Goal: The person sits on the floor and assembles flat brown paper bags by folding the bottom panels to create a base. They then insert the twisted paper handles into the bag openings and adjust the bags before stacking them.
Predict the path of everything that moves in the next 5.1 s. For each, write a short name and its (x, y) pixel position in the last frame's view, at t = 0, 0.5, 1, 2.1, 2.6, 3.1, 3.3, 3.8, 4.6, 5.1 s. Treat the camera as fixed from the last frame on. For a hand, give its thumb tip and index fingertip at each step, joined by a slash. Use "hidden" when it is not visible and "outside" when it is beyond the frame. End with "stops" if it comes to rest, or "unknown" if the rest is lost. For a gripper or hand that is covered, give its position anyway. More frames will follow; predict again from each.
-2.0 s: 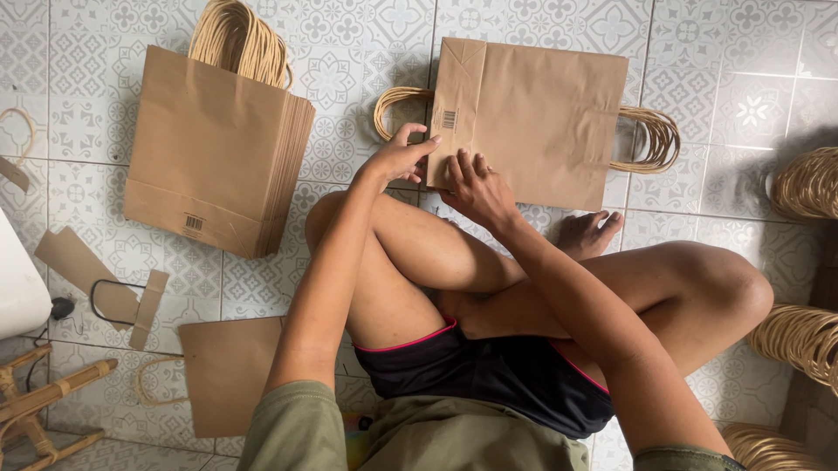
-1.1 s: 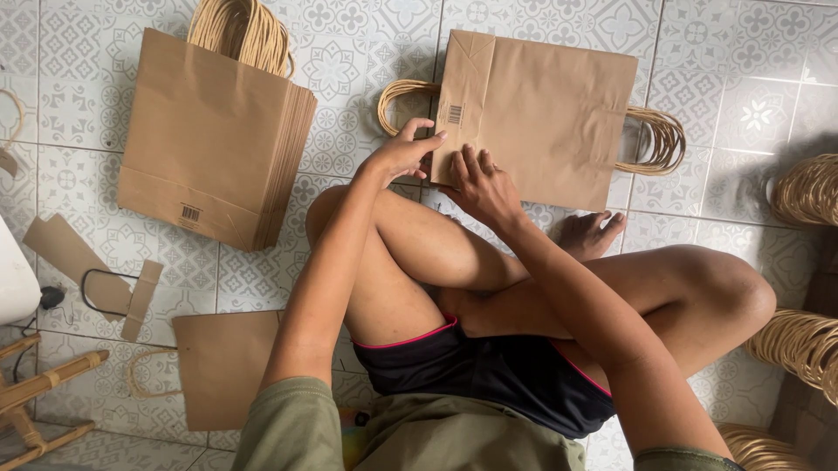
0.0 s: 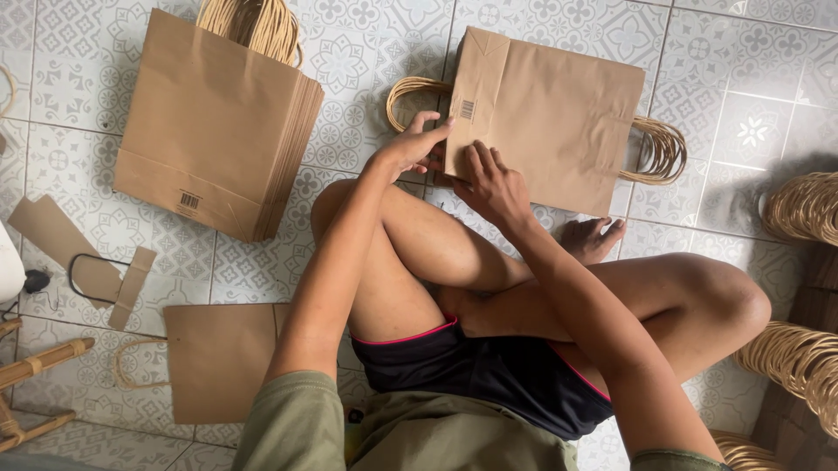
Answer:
stack of brown paper bags: (542, 122) (548, 123) (550, 118) (544, 119) (534, 133) (537, 133) (537, 129) (533, 126) (491, 154) (491, 154)
single brown paper bag: (206, 123) (206, 123) (206, 123) (206, 123) (206, 123) (206, 123) (206, 123) (206, 123) (206, 123) (198, 151)
left hand: (452, 119)/(437, 117) (455, 124)/(441, 124) (439, 91)/(449, 109) (459, 154)/(443, 141) (465, 130)/(439, 117) (470, 110)/(441, 112) (467, 110)/(439, 106) (459, 112)/(442, 110) (216, 248)/(205, 241) (222, 251)/(217, 255)
right hand: (452, 178)/(469, 145) (480, 171)/(497, 133) (475, 171)/(491, 134) (461, 183)/(466, 150) (613, 132)/(642, 127) (612, 120)/(660, 131) (609, 117)/(626, 138) (605, 117)/(618, 144) (389, 124)/(384, 111) (276, 116)/(275, 88)

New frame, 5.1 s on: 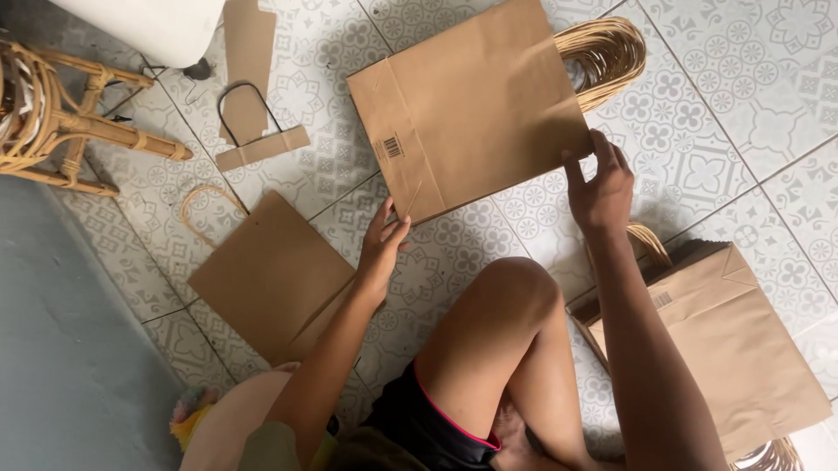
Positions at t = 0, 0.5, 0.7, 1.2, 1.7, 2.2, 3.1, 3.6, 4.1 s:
single brown paper bag: (469, 111) (491, 164) (584, 238) (760, 415) (682, 445) (700, 412) outside outside outside
left hand: (410, 215)/(389, 199) (425, 236)/(399, 204) (453, 307)/(455, 257) outside/(616, 431) (519, 434)/(535, 413) outside/(572, 442) outside outside outside
right hand: (566, 153)/(592, 132) (625, 198)/(636, 184) (797, 327)/(825, 313) outside outside outside outside outside outside

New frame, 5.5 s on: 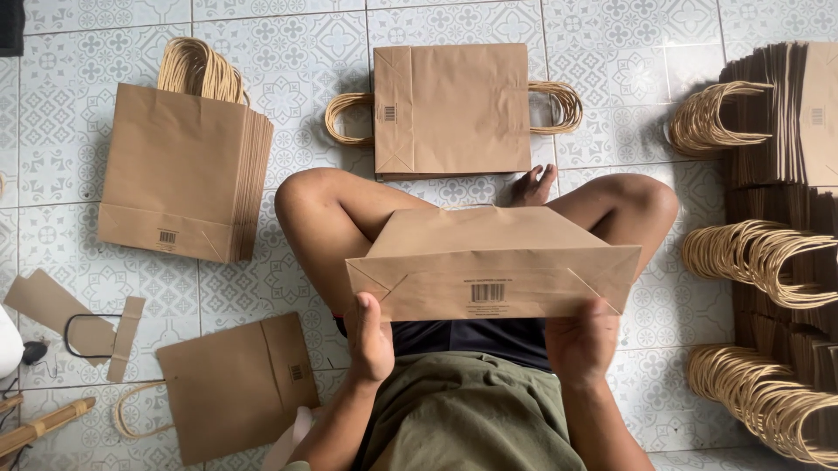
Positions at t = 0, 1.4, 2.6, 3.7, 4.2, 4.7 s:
single brown paper bag: (490, 255) (484, 259) (476, 253) (469, 270) (479, 270) (472, 268)
left hand: (363, 300)/(396, 300) (362, 283)/(357, 340) (403, 297)/(434, 322) (464, 312)/(470, 299) (477, 314)/(490, 312) (467, 309)/(469, 296)
right hand: (602, 305)/(591, 281) (600, 296)/(586, 267) (579, 300)/(562, 292) (475, 283)/(476, 267) (446, 298)/(442, 269) (443, 291)/(442, 271)

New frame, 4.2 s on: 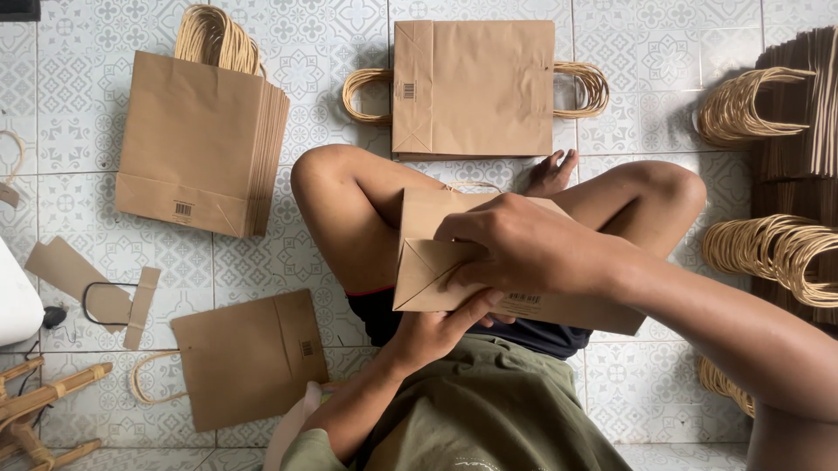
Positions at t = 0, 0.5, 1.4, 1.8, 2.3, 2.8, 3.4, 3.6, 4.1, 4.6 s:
single brown paper bag: (498, 255) (491, 252) (443, 239) (437, 242) (422, 257) (451, 260) (453, 248) (450, 246) (482, 252) (380, 268)
left hand: (494, 299)/(507, 298) (484, 294)/(486, 280) (493, 320)/(485, 254) (476, 294)/(477, 248) (481, 326)/(492, 286) (480, 350)/(502, 319) (359, 275)/(386, 259) (374, 281)/(388, 253) (405, 302)/(405, 274) (259, 305)/(266, 263)
right hand: (462, 282)/(459, 252) (460, 275)/(459, 254) (501, 318)/(492, 318) (517, 330)/(508, 329) (528, 353)/(521, 348) (538, 355)/(533, 321) (660, 260)/(636, 234) (595, 295)/(539, 315) (591, 288)/(527, 305) (659, 294)/(575, 289)

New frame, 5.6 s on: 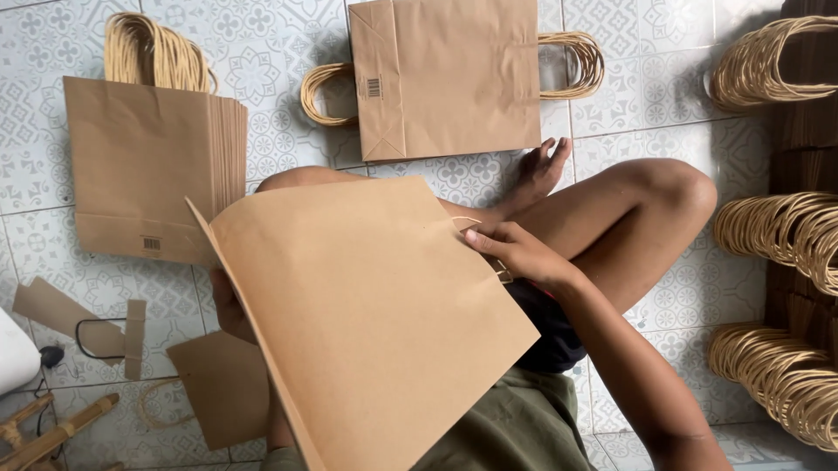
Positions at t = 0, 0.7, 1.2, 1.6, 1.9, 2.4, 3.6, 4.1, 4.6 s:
stack of brown paper bags: (446, 76) (446, 76) (446, 76) (443, 107) (445, 107) (446, 111) (456, 66) (458, 70) (458, 58)
single brown paper bag: (367, 314) (444, 92) (446, 92) (444, 108) (446, 107) (447, 111) (460, 109) (461, 116) (455, 88)
left hand: (214, 253)/(239, 261) (361, 88)/(330, 59) (376, 83)/(351, 84) (380, 106)/(345, 109) (390, 94)/(352, 114) (399, 84)/(368, 116) (393, 101)/(368, 77) (392, 106)/(367, 81) (399, 95)/(366, 78)
right hand: (469, 233)/(461, 251) (530, 92)/(540, 73) (517, 93)/(542, 78) (504, 93)/(530, 112) (504, 96)/(523, 109) (497, 96)/(518, 105) (526, 120)/(549, 102) (511, 94)/(535, 81) (508, 89)/(530, 83)

